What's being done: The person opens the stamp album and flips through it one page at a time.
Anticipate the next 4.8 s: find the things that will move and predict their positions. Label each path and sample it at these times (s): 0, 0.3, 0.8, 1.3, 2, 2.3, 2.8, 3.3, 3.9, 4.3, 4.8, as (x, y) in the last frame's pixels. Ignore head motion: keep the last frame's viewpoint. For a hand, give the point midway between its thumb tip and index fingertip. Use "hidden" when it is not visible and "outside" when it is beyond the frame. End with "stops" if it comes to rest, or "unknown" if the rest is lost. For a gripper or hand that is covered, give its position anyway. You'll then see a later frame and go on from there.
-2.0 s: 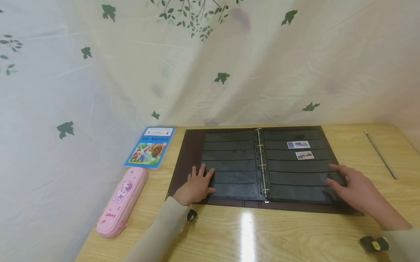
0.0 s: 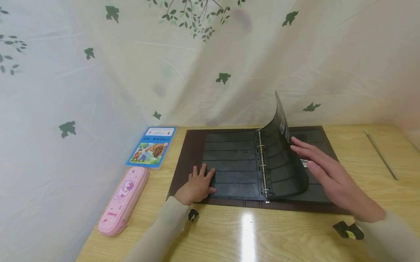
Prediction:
black album page with two landscape stamps: (284, 154) (279, 153) (273, 148) (266, 147) (247, 141) (240, 145) (237, 157) (241, 158) stops
right hand: (300, 156) (293, 148) (285, 140) (277, 146) (260, 169) (259, 176) (256, 181) (256, 182) (269, 173) stops

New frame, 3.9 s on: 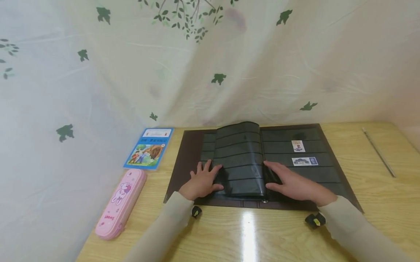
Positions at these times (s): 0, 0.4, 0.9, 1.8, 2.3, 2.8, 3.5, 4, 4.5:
black album page with two landscape stamps: (239, 159) (239, 159) (238, 159) (235, 161) (229, 165) stops
right hand: (265, 173) (265, 173) (264, 174) (256, 173) (254, 175) (274, 167) (316, 176) (320, 172) (320, 168)

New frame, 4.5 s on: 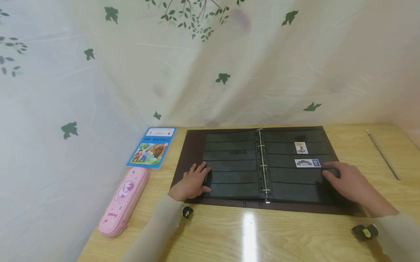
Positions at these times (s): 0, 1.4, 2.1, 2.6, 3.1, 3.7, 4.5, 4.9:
black album page with portrait and wide stamps: (301, 165) (297, 163) (291, 159) (285, 153) (272, 148) (257, 138) (237, 155) (241, 159)
right hand: (324, 169) (311, 169) (307, 156) (300, 144) (286, 142) (271, 157) (258, 180) (257, 182)

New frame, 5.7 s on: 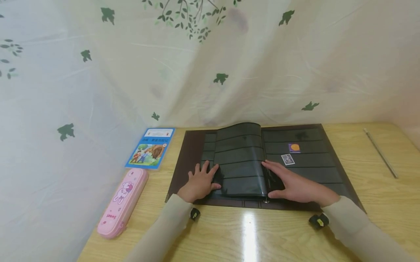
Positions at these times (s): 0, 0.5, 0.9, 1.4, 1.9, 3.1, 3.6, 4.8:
black album page with portrait and wide stamps: (240, 159) (239, 160) (238, 160) (238, 161) (235, 160) (231, 165) stops
right hand: (265, 177) (263, 177) (262, 177) (260, 176) (258, 176) (275, 169) (311, 177) (326, 175)

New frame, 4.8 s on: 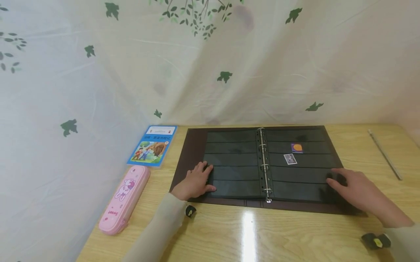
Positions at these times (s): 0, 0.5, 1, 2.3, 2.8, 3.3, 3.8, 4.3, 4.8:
black album page with orange and gray stamps: (302, 164) (302, 164) (303, 163) (294, 153) (286, 146) (274, 147) (254, 139) (238, 150) (238, 155)
right hand: (330, 176) (329, 173) (333, 168) (319, 150) (305, 141) (286, 146) (270, 160) (262, 169) (256, 177)

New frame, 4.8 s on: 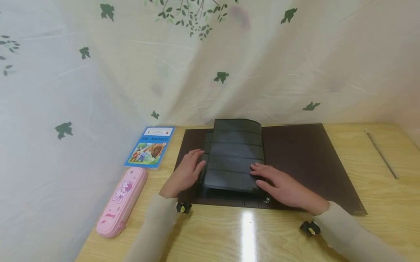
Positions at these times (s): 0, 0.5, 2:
left hand: (206, 158) (221, 172) (221, 176)

